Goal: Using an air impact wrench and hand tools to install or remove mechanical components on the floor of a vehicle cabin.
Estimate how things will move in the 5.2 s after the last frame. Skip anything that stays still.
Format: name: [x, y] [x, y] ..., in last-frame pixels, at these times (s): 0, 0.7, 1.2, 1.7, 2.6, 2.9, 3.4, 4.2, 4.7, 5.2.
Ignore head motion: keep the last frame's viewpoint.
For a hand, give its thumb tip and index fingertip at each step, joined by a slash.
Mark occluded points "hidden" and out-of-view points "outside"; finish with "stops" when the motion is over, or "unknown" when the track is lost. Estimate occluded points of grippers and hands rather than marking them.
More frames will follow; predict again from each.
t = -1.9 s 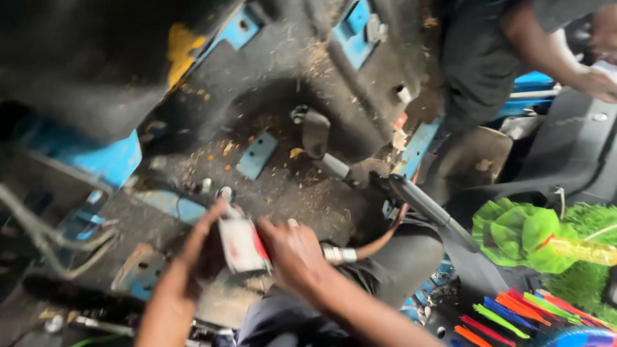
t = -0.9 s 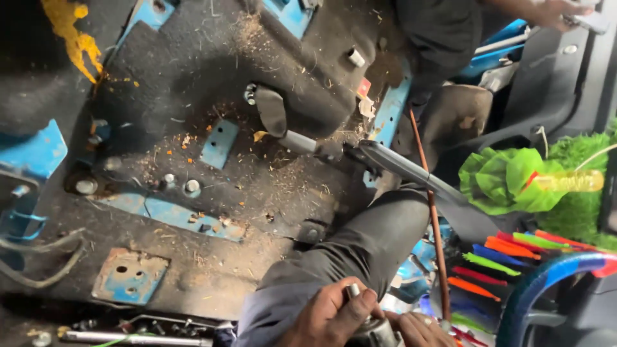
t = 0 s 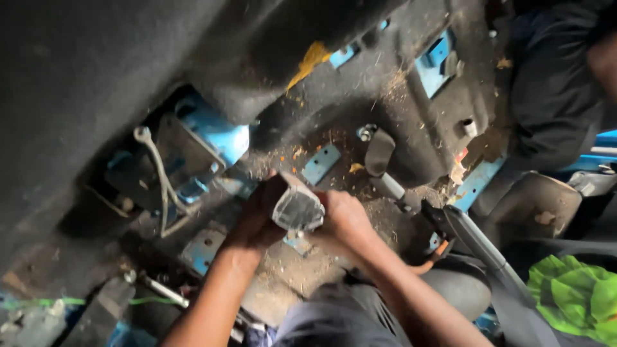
red and silver air impact wrench: [297, 205] [291, 186] [288, 188] [292, 189] outside outside outside outside stops
orange air hose: [432, 260] [441, 253] [438, 252] [441, 251] [515, 339] outside [508, 324] stops
short steel socket: hidden hidden hidden hidden [369, 332] outside [398, 331] [393, 320] [390, 319] [321, 233]
slim steel socket: hidden hidden hidden hidden hidden hidden hidden hidden [330, 260] [313, 255]
steel hex bolt: hidden hidden hidden hidden [403, 264] [324, 177] hidden hidden hidden hidden
left hand: [273, 169]/[289, 183] [275, 166]/[282, 172] [273, 161]/[283, 170] [275, 164]/[284, 168] [369, 255]/[377, 266] [329, 177]/[319, 169] [305, 182]/[302, 172] [228, 305]/[227, 301] [341, 246]/[344, 251] [327, 216]/[317, 227]
right hand: [307, 229]/[305, 204] [295, 208]/[308, 201] [302, 212]/[305, 202] [300, 208]/[305, 191] outside/[409, 340] outside [414, 343]/[424, 337] [407, 338]/[417, 327] [404, 337]/[416, 326] [410, 339]/[418, 329]

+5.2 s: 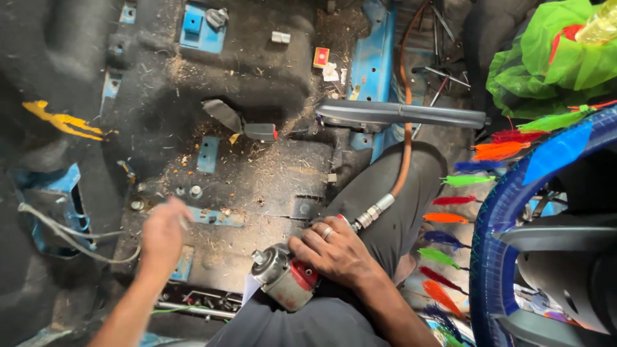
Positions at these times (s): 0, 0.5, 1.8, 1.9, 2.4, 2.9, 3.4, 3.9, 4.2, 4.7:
red and silver air impact wrench: [287, 278] [287, 272] [265, 249] [254, 249] [284, 258] [344, 271] [362, 269] [373, 289] [357, 298] [360, 282]
orange air hose: [407, 159] [411, 159] [386, 150] [374, 152] [343, 155] [351, 141] [325, 152] [367, 148] [380, 152] [412, 134]
slim steel socket: [217, 240] [221, 244] [233, 212] [226, 213] [170, 198] [207, 338] hidden hidden hidden hidden
left hand: [162, 209]/[180, 220] [215, 238]/[225, 239] [232, 224]/[252, 214] [218, 221]/[238, 209] [150, 211]/[150, 203] [208, 329]/[206, 313] outside/[183, 345] outside/[208, 336] [219, 345]/[209, 324] [257, 134]/[247, 118]
right hand: [304, 252]/[292, 238] [303, 249]/[288, 237] [286, 231]/[263, 213] [284, 241]/[257, 212] [301, 239]/[283, 223] [355, 252]/[347, 231] [361, 255]/[356, 239] [381, 276]/[376, 253] [364, 281]/[363, 260] [377, 272]/[372, 247]

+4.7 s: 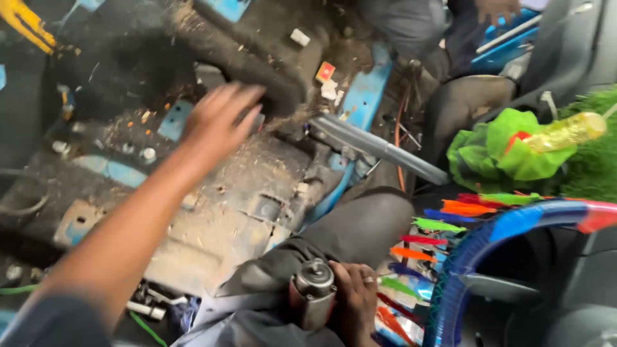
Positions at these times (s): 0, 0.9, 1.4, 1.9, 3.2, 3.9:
red and silver air impact wrench: [313, 294] [225, 217] [111, 204] [138, 199] [134, 202] [132, 197]
orange air hose: [400, 175] [337, 76] [272, 150] [277, 151] [277, 153] [287, 167]
deep chrome socket: [300, 37] [113, 156] [136, 163] [146, 168] [140, 172] [138, 166]
left hand: [253, 116]/[250, 96] [80, 133]/[107, 133] [95, 138]/[123, 147] [119, 162]/[141, 169] [126, 159]/[147, 173] [127, 155]/[146, 169]
right hand: [329, 287]/[336, 263] [254, 176]/[261, 145] [156, 206]/[125, 165] [159, 199]/[142, 170] [164, 201]/[147, 163] [156, 189]/[149, 169]

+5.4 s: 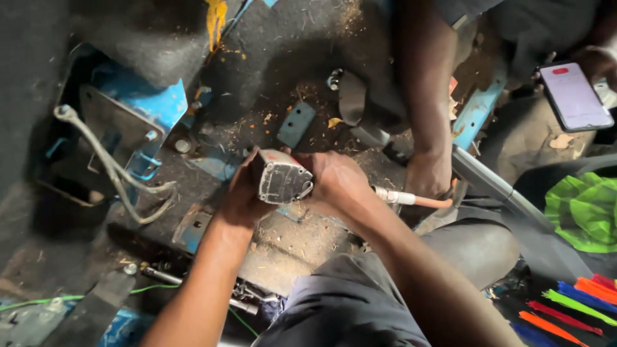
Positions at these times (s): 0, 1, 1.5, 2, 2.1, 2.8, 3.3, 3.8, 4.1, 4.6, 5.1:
red and silver air impact wrench: [282, 178] [316, 283] outside outside outside outside outside outside outside stops
orange air hose: [436, 203] [434, 249] [478, 264] [472, 269] [473, 267] [477, 266] [473, 263] [481, 266] [484, 266] [488, 267] [494, 271]
deep chrome socket: hidden [302, 231] [380, 311] outside outside outside outside outside stops
steel hex bolt with washer: [273, 171] [273, 171] hidden hidden hidden hidden hidden hidden hidden hidden [288, 170]
left hand: [254, 150]/[282, 155] [292, 199]/[312, 218] [283, 176]/[280, 167] [265, 178]/[267, 169] [267, 174]/[269, 164] [265, 175]/[264, 169] [259, 182]/[266, 167] [265, 179]/[268, 166] [264, 187]/[268, 177] [264, 184]/[262, 168] [276, 182]/[279, 166]
right hand: [289, 190]/[288, 165] [336, 285]/[333, 241] outside [419, 346]/outside [435, 344]/outside [424, 341]/outside outside [422, 340]/outside [425, 342]/outside [429, 341]/outside [430, 339]/outside

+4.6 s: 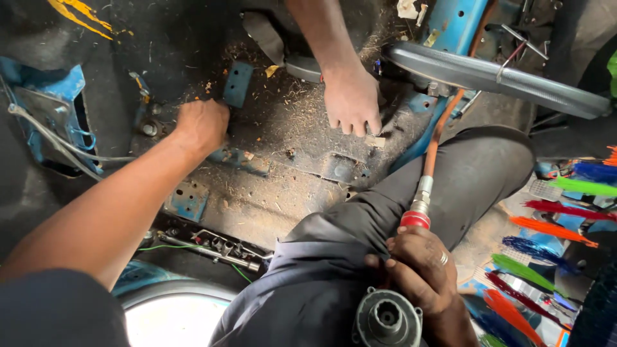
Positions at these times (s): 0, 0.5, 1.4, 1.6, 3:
red and silver air impact wrench: [389, 315] [390, 316] [386, 313] [391, 310] [414, 304]
orange air hose: [435, 140] [446, 143] [446, 139] [447, 137] [601, 143]
deep chrome socket: [388, 314] [386, 311] [378, 303] [387, 302] [394, 246]
steel hex bolt with washer: hidden [228, 112] [230, 247] hidden hidden
left hand: [222, 134]/[217, 121] [221, 126]/[222, 111] [229, 244]/[224, 238] [214, 247]/[205, 237] [166, 256]/[173, 249]
right hand: [368, 256]/[394, 262] [370, 254]/[396, 262] [368, 254]/[395, 256] [371, 251]/[396, 254] [438, 291]/[431, 248]

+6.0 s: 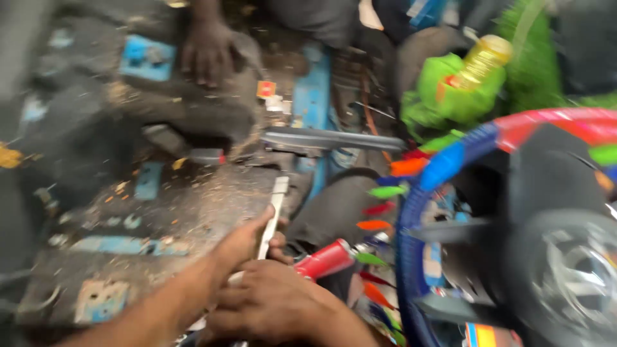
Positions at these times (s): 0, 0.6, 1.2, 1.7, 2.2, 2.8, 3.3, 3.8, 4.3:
red and silver air impact wrench: [313, 266] [261, 276] [321, 182] outside outside outside outside outside outside
orange air hose: [371, 116] [331, 193] [319, 71] [172, 221] [145, 244] [97, 248] [112, 252] [77, 265] [60, 276]
deep chrome socket: hidden [236, 245] [120, 316] outside outside outside outside hidden hidden
long steel extension bar: [267, 236] [35, 309] [51, 261] outside outside outside outside outside outside
left hand: [268, 211]/[277, 224] [18, 285]/[10, 255] [29, 243]/[27, 223] outside outside outside outside outside outside
right hand: outside [298, 272]/[263, 239] [342, 162]/[332, 149] outside outside outside outside outside outside

